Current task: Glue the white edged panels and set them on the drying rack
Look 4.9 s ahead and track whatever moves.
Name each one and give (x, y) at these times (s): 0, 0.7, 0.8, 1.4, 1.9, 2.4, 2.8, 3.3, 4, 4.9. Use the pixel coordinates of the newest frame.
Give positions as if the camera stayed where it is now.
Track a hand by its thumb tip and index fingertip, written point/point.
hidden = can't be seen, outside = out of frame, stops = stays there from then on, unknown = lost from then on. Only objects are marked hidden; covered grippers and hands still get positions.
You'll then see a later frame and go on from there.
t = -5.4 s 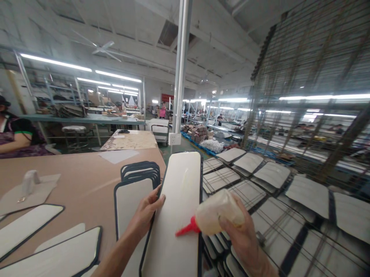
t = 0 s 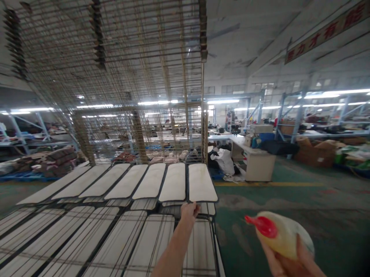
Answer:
glue squeeze bottle with red nozzle: (282, 235) (139, 198) (73, 219) hidden hidden hidden hidden hidden hidden hidden
white panel with dark edging: (201, 182) (167, 208) (167, 208) hidden hidden hidden hidden hidden hidden hidden
left hand: (192, 196)/(193, 196) outside outside unknown
right hand: (293, 230)/(277, 219) (144, 194)/(140, 185) (83, 214)/(79, 205) unknown

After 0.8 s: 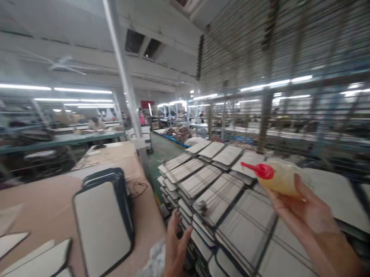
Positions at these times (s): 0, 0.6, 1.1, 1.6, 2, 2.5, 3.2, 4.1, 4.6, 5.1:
glue squeeze bottle with red nozzle: (280, 177) (150, 168) (136, 167) (142, 168) (140, 176) (136, 186) (140, 153) (148, 160) (153, 166) (153, 167)
white panel with dark edging: (102, 227) (102, 227) (98, 220) (101, 211) (97, 211) (90, 213) (58, 233) (63, 235) (54, 235) (63, 235)
left hand: (190, 226)/(178, 211) (93, 220)/(80, 222) (81, 215)/(84, 212) (84, 202)/(89, 199) (80, 198)/(85, 195) (77, 196)/(84, 193) (80, 206)/(96, 201) (77, 203)/(94, 199) (74, 201)/(91, 195) (69, 204)/(88, 196)
right hand: (295, 178)/(284, 169) (153, 164)/(150, 161) (135, 162)/(140, 160) (141, 167)/(148, 160) (139, 175)/(145, 166) (136, 184)/(144, 172) (141, 151)/(144, 142) (148, 159)/(152, 147) (152, 164)/(155, 152) (153, 165)/(158, 153)

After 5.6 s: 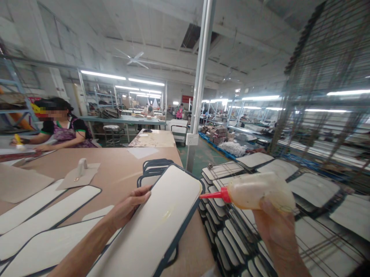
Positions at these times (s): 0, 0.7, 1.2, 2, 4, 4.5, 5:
glue squeeze bottle with red nozzle: (256, 192) (240, 189) (232, 191) (222, 201) (222, 215) (208, 219) (172, 218)
white panel with dark edging: (155, 223) (161, 218) (160, 216) (152, 209) (149, 197) (138, 192) (151, 193)
left hand: (155, 196)/(161, 185) (158, 189)/(163, 181) (156, 183)/(160, 177) (144, 178)/(148, 173) (117, 197)/(120, 191) (104, 192)/(109, 189) unknown
right hand: (259, 192)/(267, 175) (242, 189)/(249, 175) (233, 193)/(237, 176) (225, 202)/(221, 182) (224, 215)/(234, 202) (215, 216)/(217, 201) (183, 214)/(177, 206)

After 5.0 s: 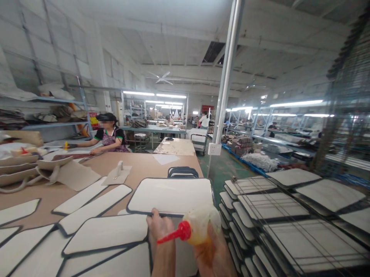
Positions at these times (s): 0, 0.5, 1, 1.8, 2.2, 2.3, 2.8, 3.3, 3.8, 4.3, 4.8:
glue squeeze bottle with red nozzle: (199, 225) (225, 219) (232, 227) (251, 190) (261, 197) (263, 199) (265, 204) (262, 208) (249, 215) (239, 217) (237, 223)
white panel with dark edging: (178, 198) (198, 201) (180, 222) (158, 227) (163, 224) (163, 224) (169, 225) (174, 226) (171, 230) (166, 229) (165, 223)
right hand: (211, 223)/(204, 214) (234, 214)/(226, 208) (248, 222)/(236, 216) (257, 190)/(252, 175) (264, 197)/(268, 184) (265, 199)/(270, 185) (265, 205)/(275, 193) (263, 209)/(271, 199) (250, 214)/(258, 200) (240, 217)/(247, 202) (237, 224)/(237, 204)

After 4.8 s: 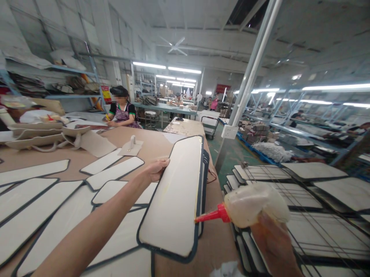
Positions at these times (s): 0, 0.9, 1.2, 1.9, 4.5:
glue squeeze bottle with red nozzle: (253, 205) (260, 223) (263, 205) (240, 205) hidden
white panel with dark edging: (176, 194) (182, 177) (185, 177) (195, 189) outside
left hand: (175, 161)/(173, 163) (167, 159)/(168, 158) (169, 160)/(168, 160) (185, 156)/(183, 157) (356, 253)/(348, 239)
right hand: (255, 207)/(255, 188) (258, 231)/(271, 218) (261, 207)/(266, 194) (246, 203)/(253, 182) unknown

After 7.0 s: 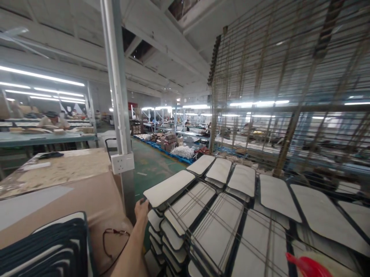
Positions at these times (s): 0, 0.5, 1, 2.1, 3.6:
glue squeeze bottle with red nozzle: hidden hidden (206, 249) (177, 260) hidden
left hand: (145, 197)/(145, 197) (149, 203)/(145, 201) outside outside unknown

